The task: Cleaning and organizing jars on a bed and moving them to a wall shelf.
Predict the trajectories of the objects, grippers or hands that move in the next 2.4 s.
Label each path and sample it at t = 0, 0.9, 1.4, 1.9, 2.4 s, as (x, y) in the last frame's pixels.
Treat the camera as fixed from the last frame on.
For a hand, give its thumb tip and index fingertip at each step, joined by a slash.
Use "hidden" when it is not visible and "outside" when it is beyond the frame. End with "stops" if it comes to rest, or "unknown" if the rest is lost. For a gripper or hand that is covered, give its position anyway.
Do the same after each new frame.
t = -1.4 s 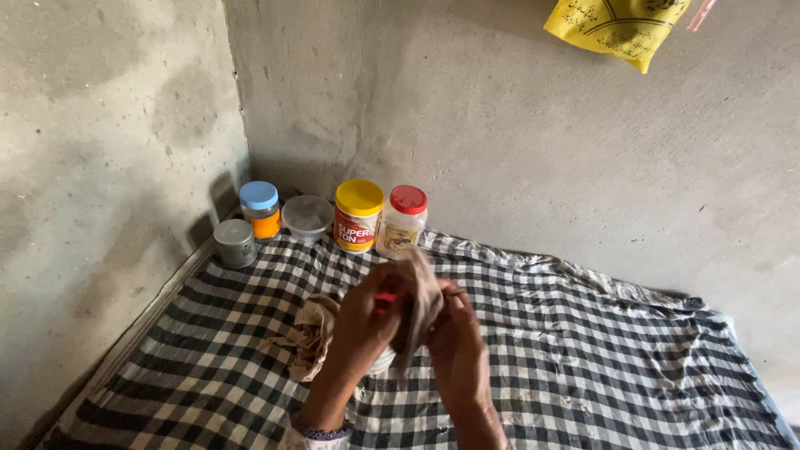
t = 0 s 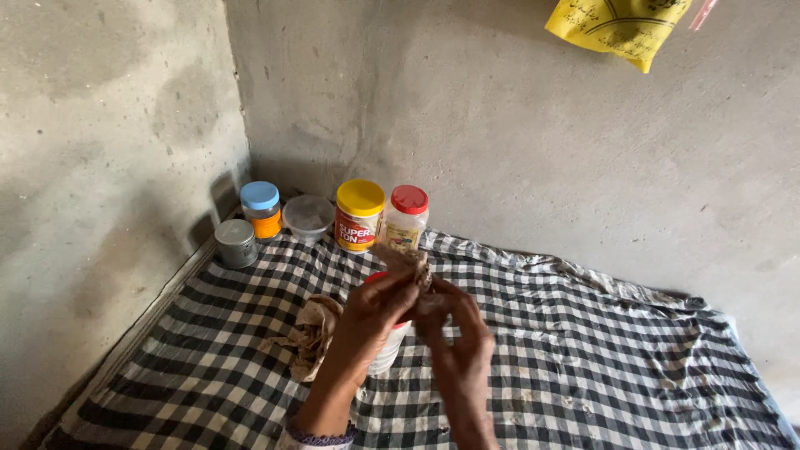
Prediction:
brown cleaning cloth: (416, 285) (425, 318) (388, 302) (431, 319) (432, 300)
left hand: (412, 290)/(424, 279) (384, 284)/(399, 274) (389, 296)/(365, 242) (384, 291)/(401, 271) (404, 289)/(396, 264)
right hand: (424, 310)/(431, 295) (504, 266)/(462, 263) (445, 300)/(447, 265) (480, 289)/(450, 287) (457, 303)/(424, 282)

